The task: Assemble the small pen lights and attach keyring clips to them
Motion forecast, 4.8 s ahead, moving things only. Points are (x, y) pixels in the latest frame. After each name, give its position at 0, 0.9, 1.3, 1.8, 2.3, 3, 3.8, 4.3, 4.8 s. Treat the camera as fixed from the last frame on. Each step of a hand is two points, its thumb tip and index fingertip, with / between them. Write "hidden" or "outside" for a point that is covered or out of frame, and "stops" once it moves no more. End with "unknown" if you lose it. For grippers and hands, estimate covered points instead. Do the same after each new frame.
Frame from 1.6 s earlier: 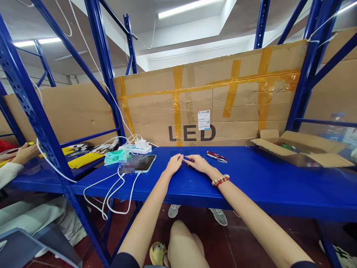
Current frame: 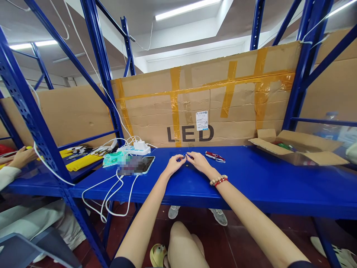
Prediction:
left hand: (185, 159)/(186, 157) (184, 159)/(183, 160) (184, 156)/(184, 155) (183, 156)/(184, 155) (185, 160)/(185, 158) (185, 161)/(184, 159) (183, 163)/(187, 160) (177, 162)/(185, 161) (179, 162)/(183, 163)

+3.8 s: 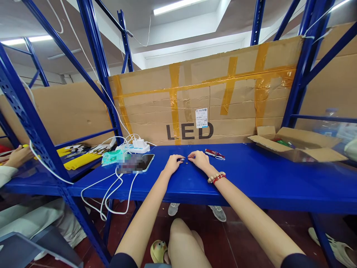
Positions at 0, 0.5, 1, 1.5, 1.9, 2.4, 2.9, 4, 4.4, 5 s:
right hand: (190, 159)/(188, 158) (190, 155)/(186, 157) (192, 158)/(189, 155) (193, 152)/(191, 155) (191, 159)/(189, 159) (192, 157)/(192, 157) (192, 154)/(190, 156) (189, 155)/(191, 157) (187, 154)/(187, 161) (190, 155)/(188, 157)

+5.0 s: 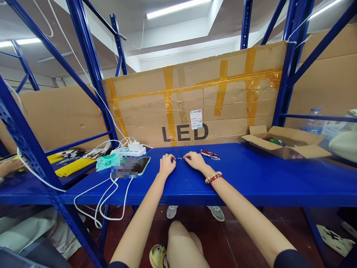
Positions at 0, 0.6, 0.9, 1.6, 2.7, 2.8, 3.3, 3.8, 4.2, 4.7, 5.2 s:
silver pen light: (210, 156) hidden hidden (184, 153) (179, 155) (179, 156) (179, 157) (180, 153) (180, 153) (176, 156) (178, 157)
left hand: (173, 160)/(175, 160) (173, 161)/(175, 159) (175, 162)/(176, 161) (180, 159)/(177, 148) (175, 153)/(177, 159) (175, 153)/(176, 159) (176, 155)/(178, 161) (178, 154)/(181, 158) (180, 156)/(183, 157) (178, 155)/(179, 156) (181, 157)/(183, 157)
right hand: (186, 157)/(184, 159) (203, 157)/(201, 153) (204, 157)/(202, 153) (186, 153)/(182, 151) (179, 156)/(176, 154) (179, 158)/(176, 156) (180, 160)/(179, 161) (182, 153)/(182, 157) (183, 151)/(181, 154) (195, 154)/(196, 156) (181, 152)/(181, 157)

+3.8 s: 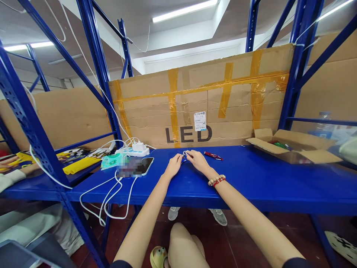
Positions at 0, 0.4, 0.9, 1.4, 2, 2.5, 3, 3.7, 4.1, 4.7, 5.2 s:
silver pen light: (184, 155) (184, 155) (180, 157) (182, 159) (183, 162) stops
left hand: (182, 155)/(184, 159) (183, 157)/(187, 158) (182, 157)/(183, 157) (184, 158)/(186, 159) (187, 162)/(187, 163) (182, 164)/(184, 161) stops
right hand: (186, 155)/(186, 159) (187, 153)/(185, 156) (199, 156)/(199, 158) (184, 154)/(185, 158) (189, 152)/(189, 155) (191, 161)/(190, 161) (186, 164)/(185, 162) (189, 162)/(187, 162) (190, 161)/(191, 162) (190, 161)/(190, 162) (186, 163)/(185, 162)

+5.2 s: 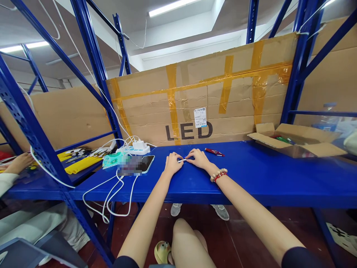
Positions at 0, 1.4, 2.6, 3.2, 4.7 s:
red pen light: (211, 151) hidden (208, 149) (201, 145) (186, 155)
left hand: (182, 161)/(183, 159) (181, 159)/(183, 157) (180, 158)/(182, 157) (182, 158)/(183, 154) (181, 153)/(182, 159)
right hand: (187, 159)/(186, 159) (195, 156)/(197, 157) (209, 154)/(208, 152) (198, 144)/(196, 143) (184, 157)/(186, 162)

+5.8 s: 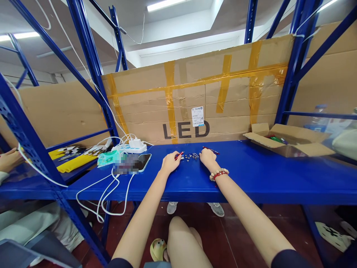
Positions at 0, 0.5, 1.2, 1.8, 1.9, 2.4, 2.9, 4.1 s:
right hand: (200, 153)/(201, 154) (191, 153)/(192, 157) (186, 156)/(185, 156) (183, 151)/(183, 152) (184, 151)/(183, 152) (185, 150)/(184, 151) (187, 156)/(187, 157) (198, 153)/(194, 151)

